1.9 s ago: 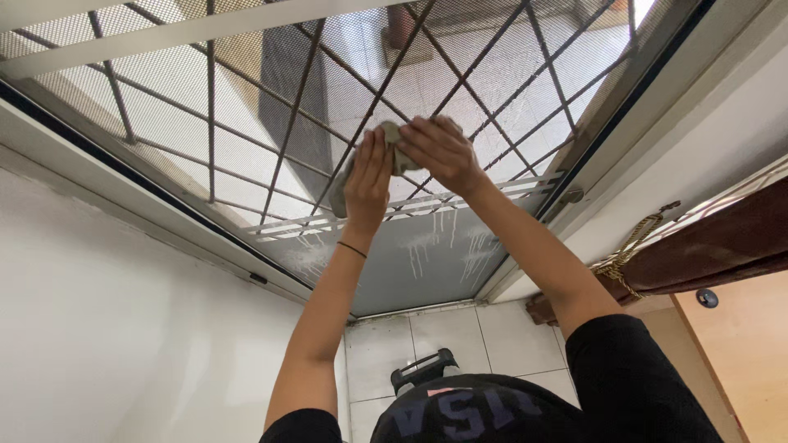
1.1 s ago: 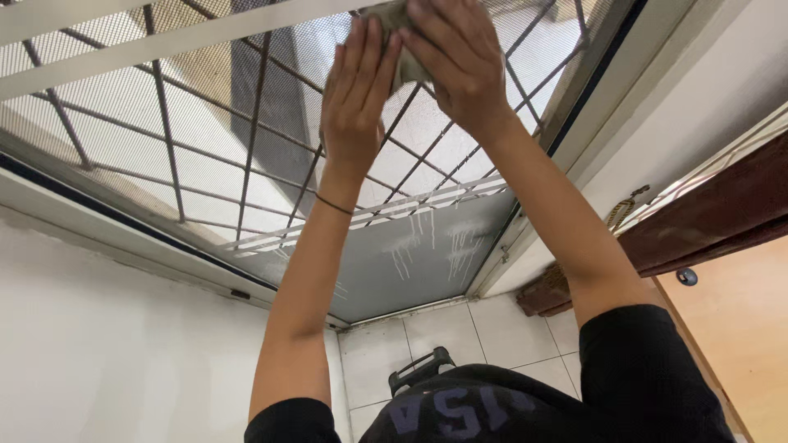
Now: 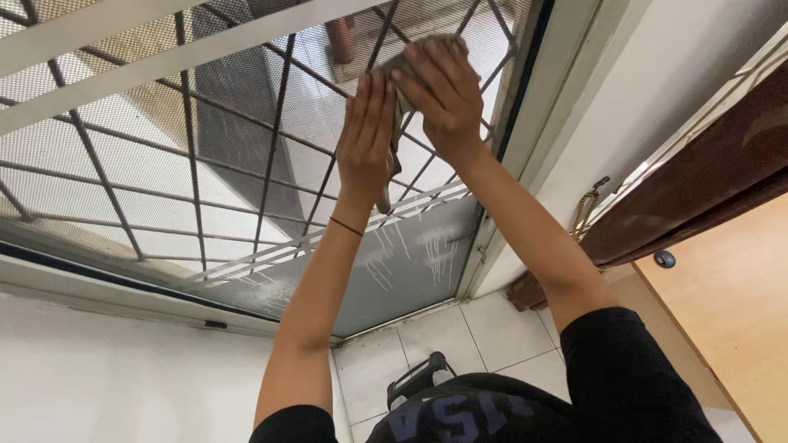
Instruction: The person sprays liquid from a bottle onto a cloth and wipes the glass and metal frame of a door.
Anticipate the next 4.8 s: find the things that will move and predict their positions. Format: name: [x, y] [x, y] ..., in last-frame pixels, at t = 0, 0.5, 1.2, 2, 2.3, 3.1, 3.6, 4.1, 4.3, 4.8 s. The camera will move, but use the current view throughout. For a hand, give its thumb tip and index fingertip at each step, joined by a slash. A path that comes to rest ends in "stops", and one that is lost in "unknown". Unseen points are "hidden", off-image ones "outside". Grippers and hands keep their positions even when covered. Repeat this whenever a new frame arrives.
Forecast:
olive-green cleaning cloth: [396, 76] [416, 167] [436, 112] [496, 34] [494, 60] [458, 113] [451, 191] [473, 203] [465, 180] [475, 239]
left hand: [382, 113]/[389, 80] [394, 193]/[412, 168] [418, 145]/[433, 120] [474, 72]/[490, 31] [476, 121]/[487, 91] [437, 149]/[450, 121] [432, 213]/[446, 190] [447, 216]/[462, 197] [448, 202]/[462, 185] [458, 262]/[472, 244]
right hand: [409, 81]/[398, 70] [432, 166]/[419, 159] [456, 115]/[445, 103] unknown

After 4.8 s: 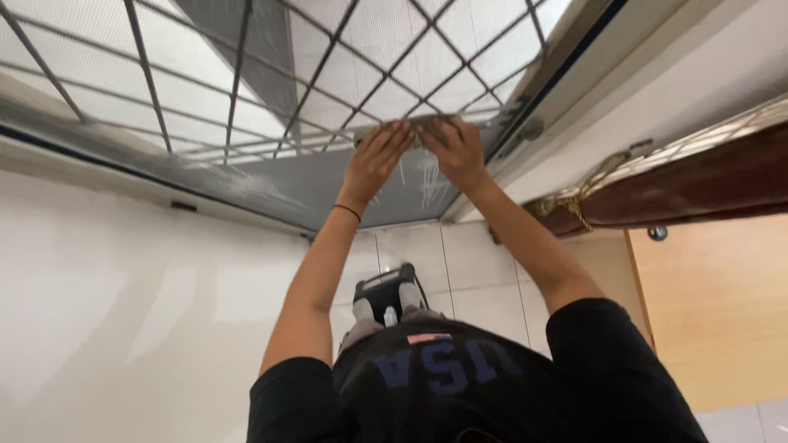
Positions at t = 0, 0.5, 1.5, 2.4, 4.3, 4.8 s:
olive-green cleaning cloth: [416, 128] [370, 82] [324, 162] [280, 158] [218, 171] [183, 155]
left hand: [392, 152]/[411, 133] [350, 100]/[363, 82] [314, 174]/[317, 161] [274, 166]/[271, 150] [234, 198]/[223, 180] [199, 170]/[186, 154]
right hand: [426, 140]/[421, 132] [384, 90]/[374, 80] [340, 163]/[330, 157] [301, 156]/[282, 149] [216, 173]/[195, 166] [195, 164]/[168, 161]

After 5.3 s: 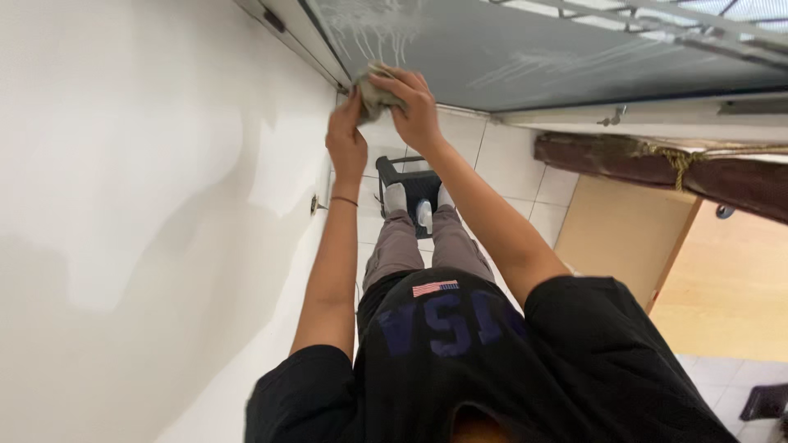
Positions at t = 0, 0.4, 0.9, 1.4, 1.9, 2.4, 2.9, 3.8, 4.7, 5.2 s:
olive-green cleaning cloth: [376, 91] [429, 161] [429, 172] [406, 112] outside outside outside outside outside outside
left hand: [351, 132]/[360, 93] [391, 174]/[401, 159] [395, 171]/[406, 161] [378, 105]/[387, 96] outside unknown
right hand: [397, 105]/[377, 83] [456, 168]/[447, 146] [449, 185]/[446, 165] [424, 128]/[422, 109] outside unknown

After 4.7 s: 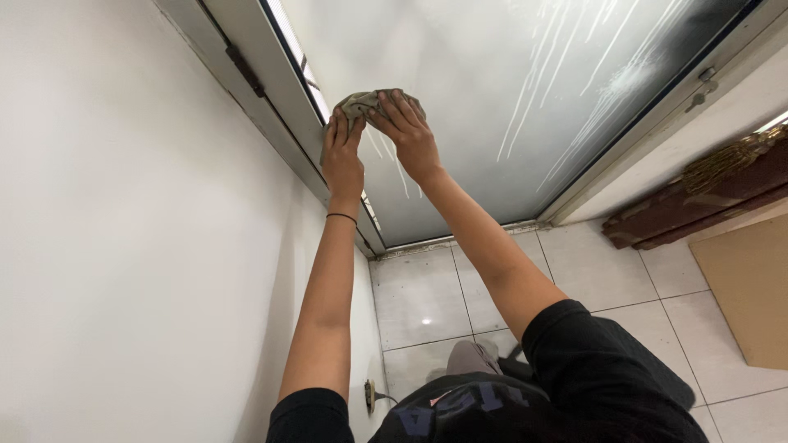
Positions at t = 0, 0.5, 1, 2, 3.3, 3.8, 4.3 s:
olive-green cleaning cloth: [366, 105] [372, 67] [382, 12] outside [518, 30] outside outside

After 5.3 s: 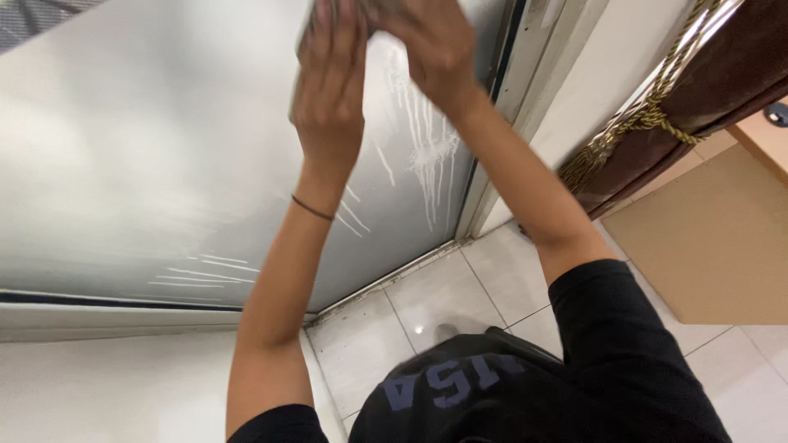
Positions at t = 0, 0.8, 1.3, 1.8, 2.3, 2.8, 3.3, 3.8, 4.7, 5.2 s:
olive-green cleaning cloth: [369, 15] [404, 71] [420, 97] outside [417, 84] outside [477, 143] [508, 123] [471, 234] [528, 232]
left hand: [349, 57]/[357, 29] outside [411, 131]/[423, 110] outside [393, 97]/[417, 61] outside [454, 173]/[471, 138] [497, 141]/[514, 118] [529, 215]/[532, 198] [523, 259]/[530, 238]

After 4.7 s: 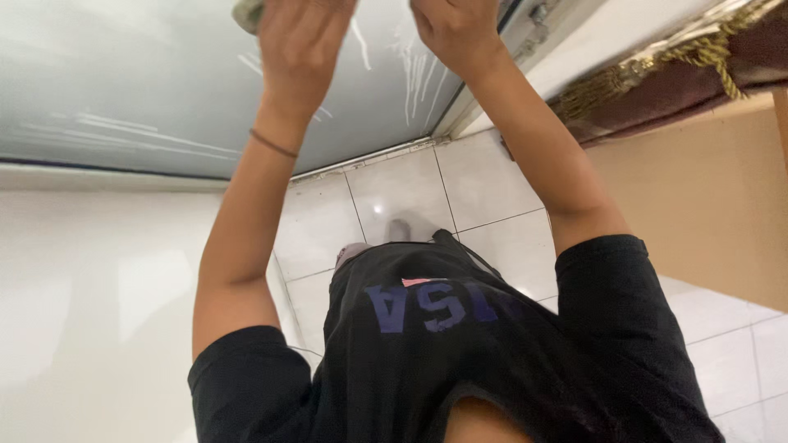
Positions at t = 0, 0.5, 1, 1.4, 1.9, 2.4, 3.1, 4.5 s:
olive-green cleaning cloth: [250, 12] [394, 77] [252, 61] [349, 57] [286, 14] [284, 60] [166, 40] [177, 73]
left hand: [347, 15]/outside [379, 109]/[392, 83] [331, 47]/[334, 16] [341, 91]/[346, 63] [272, 59]/[271, 22] [277, 92]/[282, 69] [157, 65]/[145, 34] [176, 104]/[172, 84]

